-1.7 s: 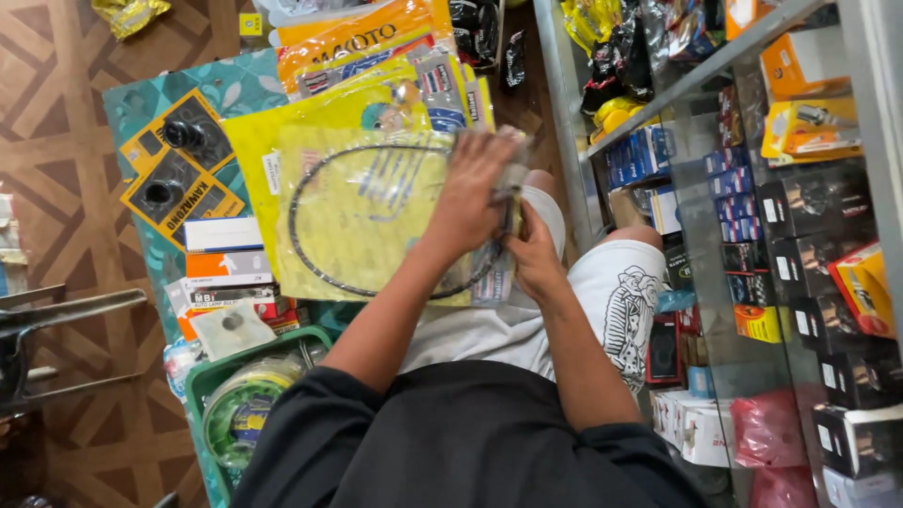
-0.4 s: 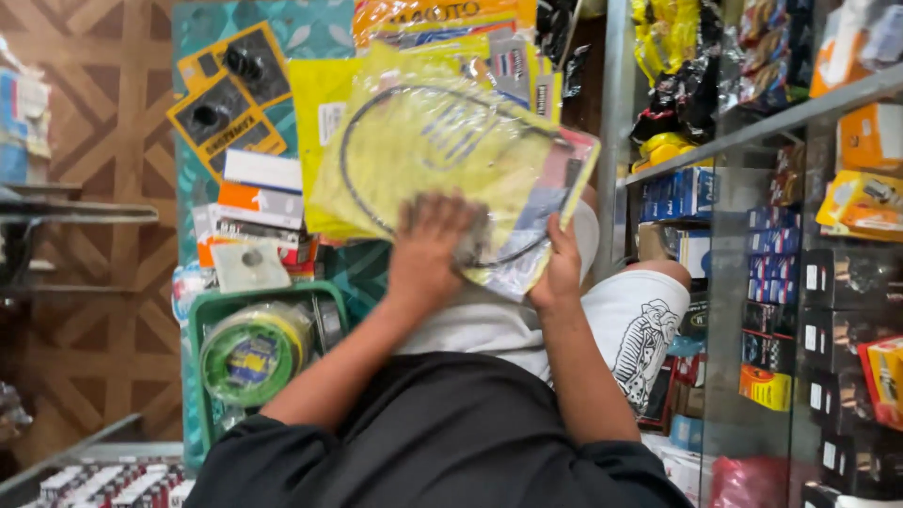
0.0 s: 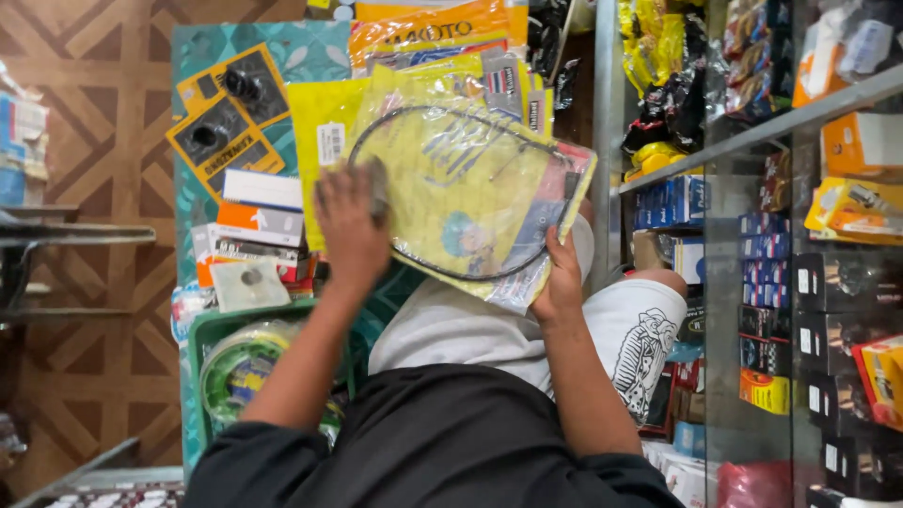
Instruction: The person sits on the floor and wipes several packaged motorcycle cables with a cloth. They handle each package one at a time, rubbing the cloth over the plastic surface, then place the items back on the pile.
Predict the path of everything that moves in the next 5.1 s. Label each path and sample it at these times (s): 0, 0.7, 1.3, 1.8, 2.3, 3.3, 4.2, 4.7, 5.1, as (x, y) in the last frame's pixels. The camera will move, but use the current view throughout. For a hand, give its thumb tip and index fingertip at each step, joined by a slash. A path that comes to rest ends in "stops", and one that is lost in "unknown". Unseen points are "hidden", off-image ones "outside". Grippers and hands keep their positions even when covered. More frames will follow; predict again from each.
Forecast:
gray cloth: (370, 190) (390, 139) (439, 139) (564, 200) (408, 100) (526, 220) (417, 113) (412, 113) (527, 228)
left hand: (390, 212)/(370, 167) (415, 157)/(390, 120) (457, 172)/(452, 121) (553, 225)/(587, 177) (426, 121)/(409, 84) (518, 237)/(550, 194) (426, 145)/(415, 95) (429, 136)/(425, 97) (519, 260)/(558, 212)
right hand: (552, 227)/(554, 206) (552, 234)/(554, 212) (551, 232)/(555, 210) (547, 238)/(556, 209) (540, 235)/(549, 211) (538, 233)/(546, 209) (538, 233)/(544, 210) (537, 236)/(547, 209) (543, 246)/(547, 221)

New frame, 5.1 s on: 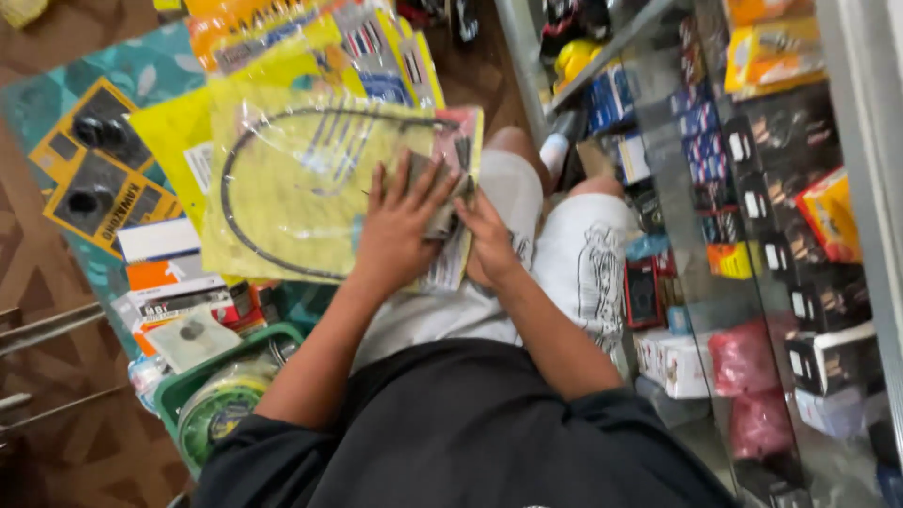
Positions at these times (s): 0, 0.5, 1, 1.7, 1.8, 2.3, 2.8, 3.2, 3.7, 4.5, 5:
gray cloth: (430, 198) (214, 163) (176, 189) (523, 180) (583, 155) outside outside outside (238, 188) (264, 107) (222, 95)
yellow cable package with clear back: (341, 190) (278, 286) (372, 203) (582, 82) (717, 72) outside outside hidden hidden hidden hidden
yellow printed cable package: (198, 134) (198, 134) (198, 134) (198, 134) (198, 134) (198, 134) (198, 134) (198, 134) (290, 142) (335, 184) (324, 187)
left hand: (438, 231)/(452, 170) (227, 169)/(252, 153) (210, 202)/(186, 183) (542, 221)/(553, 148) (603, 198)/(615, 121) outside outside (569, 11)/outside (262, 192)/(213, 158) (304, 127)/(274, 77) (247, 118)/(213, 72)
right hand: (458, 208)/(455, 179) (452, 324)/(427, 335) (489, 243)/(467, 188) (617, 225)/(662, 180) (680, 247)/(735, 211) outside (893, 189)/outside (671, 122)/(661, 104) (411, 129)/(427, 86) (428, 191)/(434, 160) (409, 188)/(423, 161)

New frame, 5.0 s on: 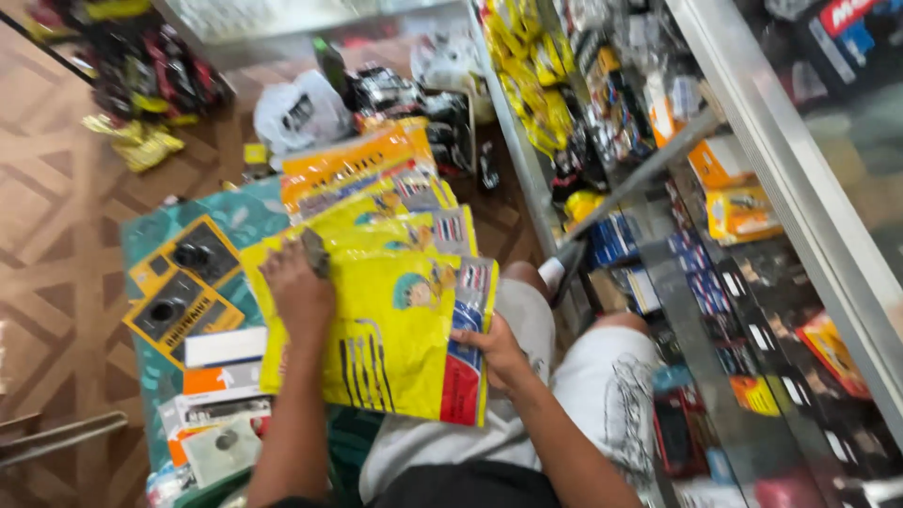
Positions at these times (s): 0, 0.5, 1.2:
gray cloth: (308, 254) (348, 252) (317, 245)
left hand: (322, 271)/(305, 238) (359, 271)/(348, 243) (344, 255)/(313, 233)

